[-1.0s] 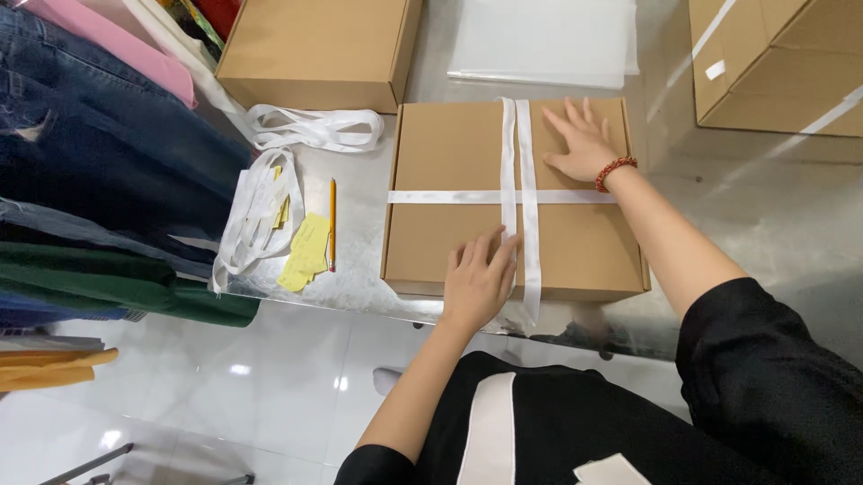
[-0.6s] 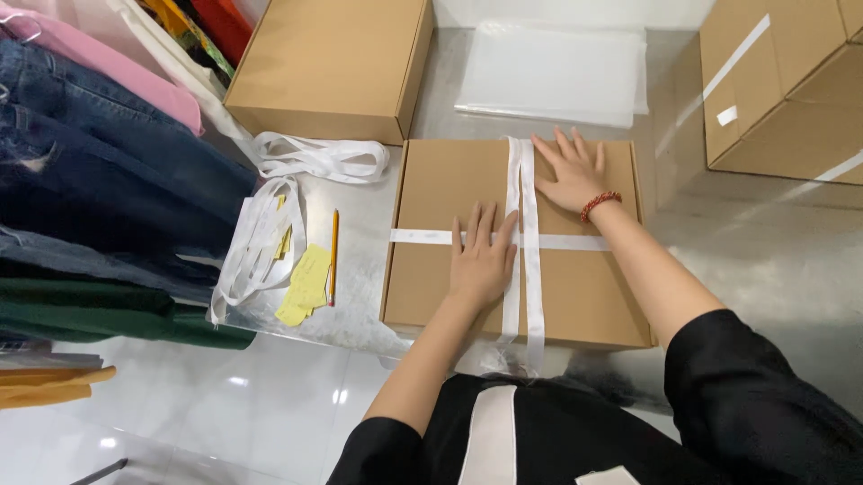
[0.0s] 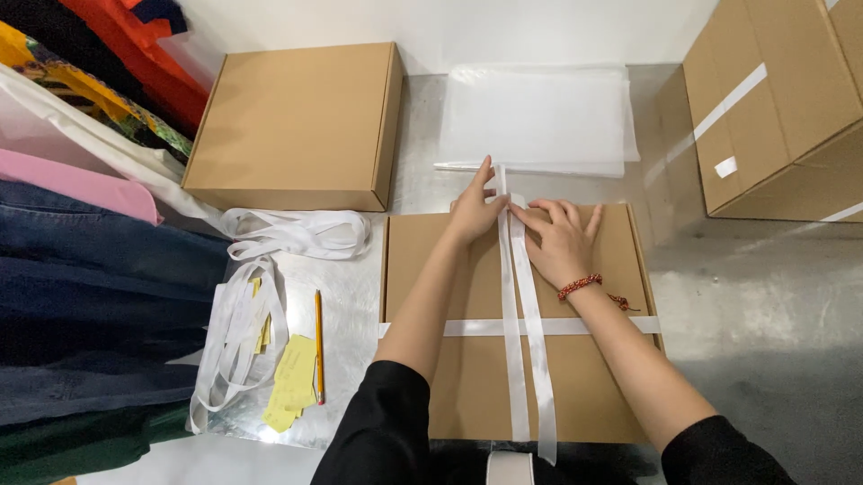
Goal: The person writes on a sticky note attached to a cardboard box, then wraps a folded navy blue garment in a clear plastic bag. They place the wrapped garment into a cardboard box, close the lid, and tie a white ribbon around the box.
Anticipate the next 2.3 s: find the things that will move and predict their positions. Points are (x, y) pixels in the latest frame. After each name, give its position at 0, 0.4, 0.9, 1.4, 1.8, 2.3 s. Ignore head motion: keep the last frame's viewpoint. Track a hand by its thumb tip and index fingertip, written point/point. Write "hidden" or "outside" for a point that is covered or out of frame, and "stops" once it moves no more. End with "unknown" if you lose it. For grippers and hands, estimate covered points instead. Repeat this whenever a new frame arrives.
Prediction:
white ribbon: (519, 290) (516, 288) (521, 308) (520, 328) (522, 339) (541, 353)
left hand: (504, 200)/(486, 158) (491, 147)/(477, 115) (499, 281)/(486, 246) (498, 284)/(494, 249) (501, 281)/(502, 251) (507, 272)/(509, 242)
right hand: (526, 234)/(511, 212) (525, 233)/(510, 212) (525, 215)/(510, 211) (524, 222)/(504, 222) (533, 239)/(507, 236) (536, 280)/(515, 268)

